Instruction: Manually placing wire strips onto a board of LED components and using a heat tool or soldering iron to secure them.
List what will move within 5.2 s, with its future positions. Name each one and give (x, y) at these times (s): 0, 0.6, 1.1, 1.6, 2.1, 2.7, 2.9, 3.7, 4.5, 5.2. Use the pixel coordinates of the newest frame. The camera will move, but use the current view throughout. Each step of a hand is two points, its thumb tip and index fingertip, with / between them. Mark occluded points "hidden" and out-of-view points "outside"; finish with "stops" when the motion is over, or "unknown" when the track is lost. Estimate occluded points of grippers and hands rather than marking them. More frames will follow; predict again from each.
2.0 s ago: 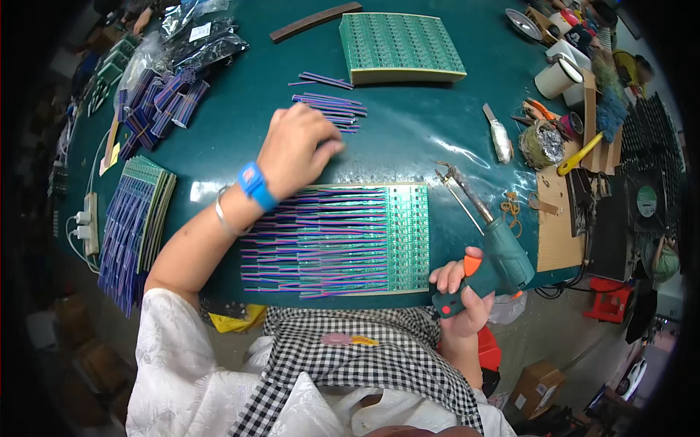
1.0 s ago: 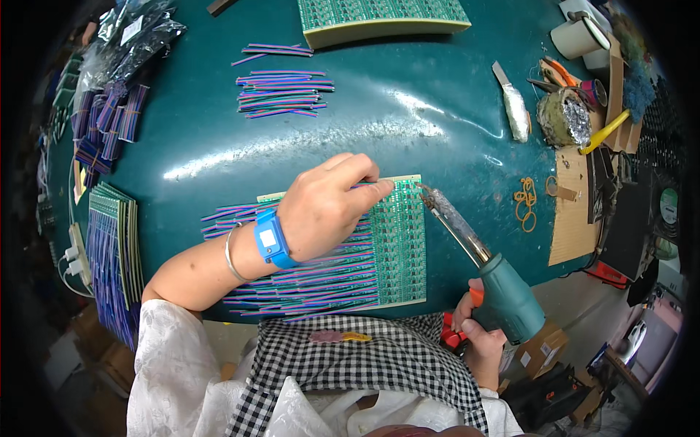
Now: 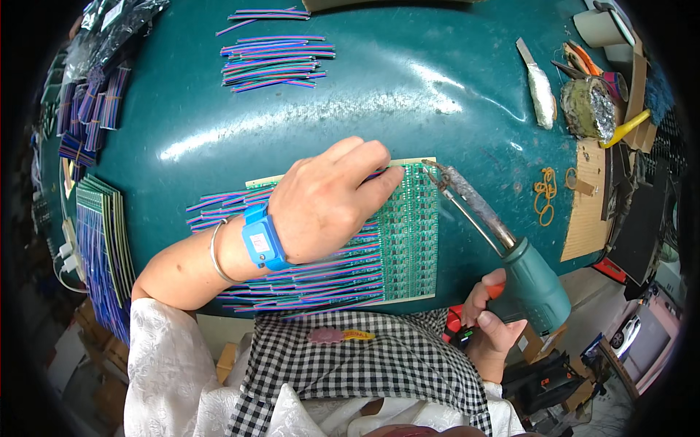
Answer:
green soldering gun: (522, 258) (506, 262) (515, 264) (515, 263) (508, 266) (526, 263) (523, 264) (543, 262) (648, 268) (553, 239)
blue and pink wire strip: (373, 175) (373, 175) (373, 175) (375, 174) (376, 176) (379, 175) (378, 175) (377, 177) (395, 171) (395, 171)
blue and pink wire strip: hidden hidden hidden hidden hidden hidden hidden hidden (297, 81) (370, 117)
left hand: (359, 195)/(395, 171) (362, 192)/(392, 173) (361, 194)/(391, 175) (362, 193)/(392, 174) (365, 196)/(393, 176) (363, 198)/(394, 176) (361, 197)/(391, 176) (359, 194)/(392, 177) (280, 88)/(280, 78) (367, 129)/(382, 98)
right hand: (477, 318)/(486, 272) (464, 318)/(477, 290) (471, 321)/(482, 280) (469, 318)/(482, 283) (466, 319)/(481, 298) (482, 322)/(490, 270) (479, 322)/(485, 273) (497, 320)/(507, 263) (602, 312)/(622, 258) (525, 316)/(512, 248)

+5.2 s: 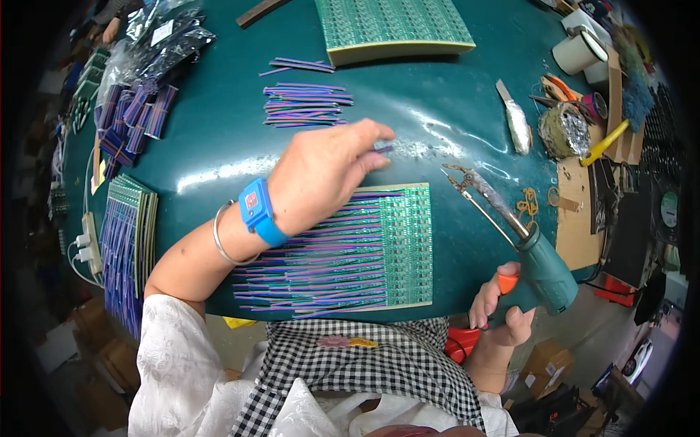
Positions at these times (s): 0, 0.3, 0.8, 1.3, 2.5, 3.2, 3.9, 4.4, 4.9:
green soldering gun: (534, 245) (513, 266) (497, 273) (490, 277) (494, 282) (505, 281) (503, 281) (494, 279) (497, 281)
blue and pink wire strip: (378, 150) (395, 188) (380, 200) (381, 202) (383, 205) stops
left hand: (376, 158)/(387, 135) (392, 193)/(408, 179) (372, 212)/(395, 203) (374, 215)/(398, 202) (373, 218)/(397, 204) (370, 222)/(396, 205) stops
right hand: (514, 313)/(500, 258) (496, 327)/(488, 274) (474, 336)/(471, 285) (464, 333)/(470, 289) (462, 334)/(474, 292) (478, 331)/(480, 297) (477, 331)/(479, 287) (470, 331)/(475, 287) (473, 333)/(474, 293)

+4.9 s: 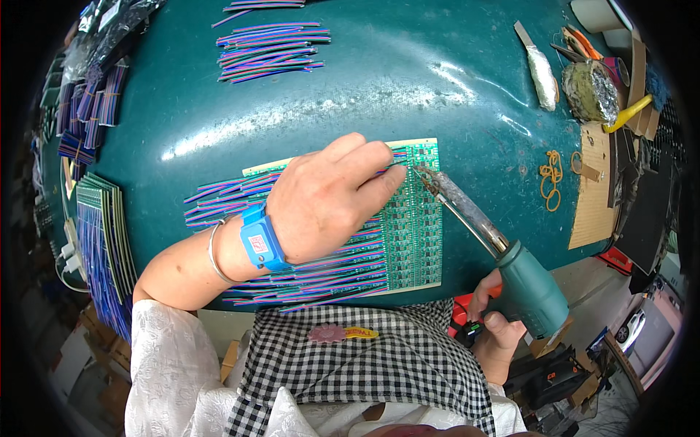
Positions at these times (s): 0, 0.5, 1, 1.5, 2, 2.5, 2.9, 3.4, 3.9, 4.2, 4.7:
green soldering gun: (514, 260) (523, 261) (521, 261) (534, 250) (541, 241) (539, 246) (532, 262) (513, 271) (495, 267) (518, 267) (501, 264)
blue and pink wire strip: (381, 169) (381, 170) (381, 169) (379, 170) (399, 160) stops
blue and pink wire strip: hidden hidden hidden hidden hidden (282, 64) (351, 129) (379, 170) (383, 173) stops
left hand: (365, 195)/(395, 171) (366, 194)/(396, 173) (365, 193)/(395, 171) (362, 193)/(394, 170) (268, 83)/(266, 74) (301, 66)/(292, 60) (369, 151)/(372, 133) (367, 186)/(402, 173) (366, 198)/(396, 176) stops
right hand: (486, 323)/(486, 270) (491, 319)/(497, 265) (489, 320)/(491, 268) (506, 313)/(502, 253) (514, 304)/(509, 248) (511, 306)/(507, 247) (502, 325)/(500, 262) (479, 329)/(484, 273) (462, 317)/(469, 290) (484, 321)/(484, 276) (469, 319)/(481, 278)

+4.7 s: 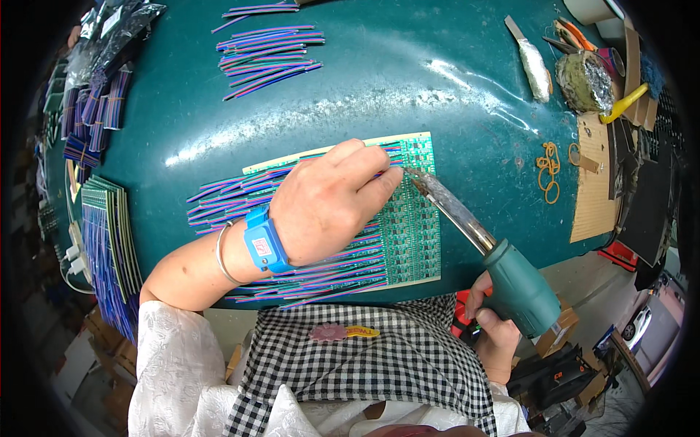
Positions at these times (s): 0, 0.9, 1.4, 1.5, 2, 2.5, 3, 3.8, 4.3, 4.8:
green soldering gun: (502, 259) (515, 256) (500, 262) (500, 262) (513, 260) (521, 258) (505, 262) (533, 255) (551, 248) (550, 248)
blue and pink wire strip: (380, 174) (385, 171) (386, 170) (386, 170) (389, 168) (389, 168) stops
left hand: (366, 198)/(393, 172) (367, 199)/(393, 173) (364, 200)/(394, 172) (365, 200)/(393, 172) (366, 201)/(394, 172) (368, 201)/(395, 173) (366, 202)/(394, 175) (365, 203)/(392, 178) (293, 73)/(288, 65) (296, 73)/(296, 67)
right hand: (472, 316)/(483, 274) (487, 318)/(488, 268) (467, 317)/(483, 275) (463, 316)/(481, 274) (481, 318)/(486, 273) (488, 319)/(492, 270) (470, 325)/(488, 273) (501, 316)/(499, 262) (518, 310)/(517, 251) (518, 309)/(517, 251)

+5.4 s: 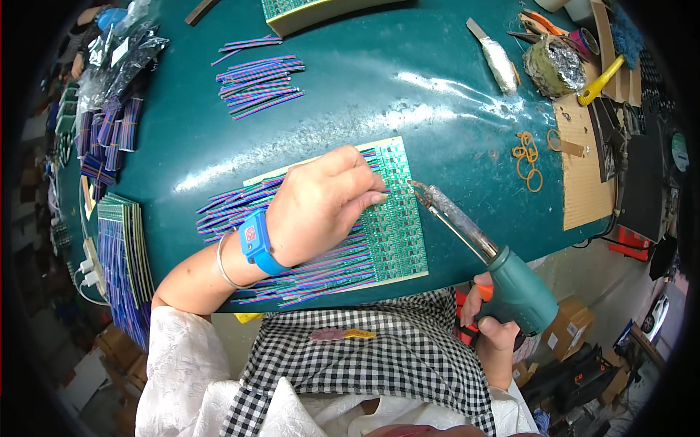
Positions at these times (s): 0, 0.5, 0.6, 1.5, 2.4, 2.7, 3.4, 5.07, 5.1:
green soldering gun: (505, 265) (495, 264) (492, 265) (501, 262) (491, 268) (501, 264) (503, 265) (529, 245) (529, 244)
blue and pink wire strip: (369, 194) (358, 186) (358, 187) (362, 189) (360, 188) (362, 188) (362, 189) (378, 182) (378, 182)
left hand: (367, 194)/(378, 187) (350, 204)/(374, 185) (350, 205)/(374, 186) (352, 210)/(373, 189) (350, 207)/(374, 188) (349, 207)/(373, 189) (349, 211)/(375, 189) (292, 140)/(294, 132) (282, 118)/(282, 112)
right hand: (479, 327)/(476, 270) (465, 321)/(468, 273) (465, 321)/(466, 277) (469, 313)/(473, 281) (458, 316)/(470, 280) (468, 320)/(476, 275) (467, 319)/(474, 272) (496, 306)/(499, 252) (496, 305)/(499, 251)

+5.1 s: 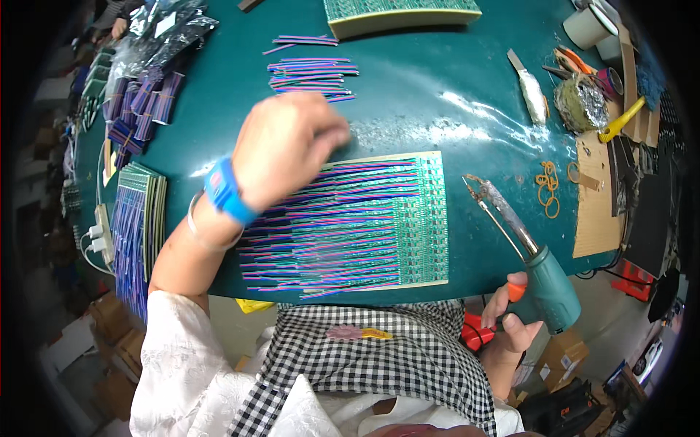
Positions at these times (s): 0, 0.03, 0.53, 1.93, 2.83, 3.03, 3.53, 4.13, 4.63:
green soldering gun: (541, 265) (542, 264) (534, 269) (503, 288) (509, 288) (504, 289) (513, 287) stops
blue and pink wire strip: hidden hidden (334, 99) (398, 203) stops
left hand: (337, 139)/(341, 133) (330, 117)/(330, 111) (347, 100)/(344, 96) (382, 222)/(410, 204) (380, 225)/(409, 204) (383, 224)/(410, 204) stops
right hand: (506, 320)/(513, 270) (506, 319)/(513, 269) (501, 320)/(508, 272) (465, 334)/(477, 295) (474, 331)/(484, 292) (469, 329)/(478, 301) (474, 330)/(484, 296) (477, 329)/(488, 286) (480, 329)/(487, 286)

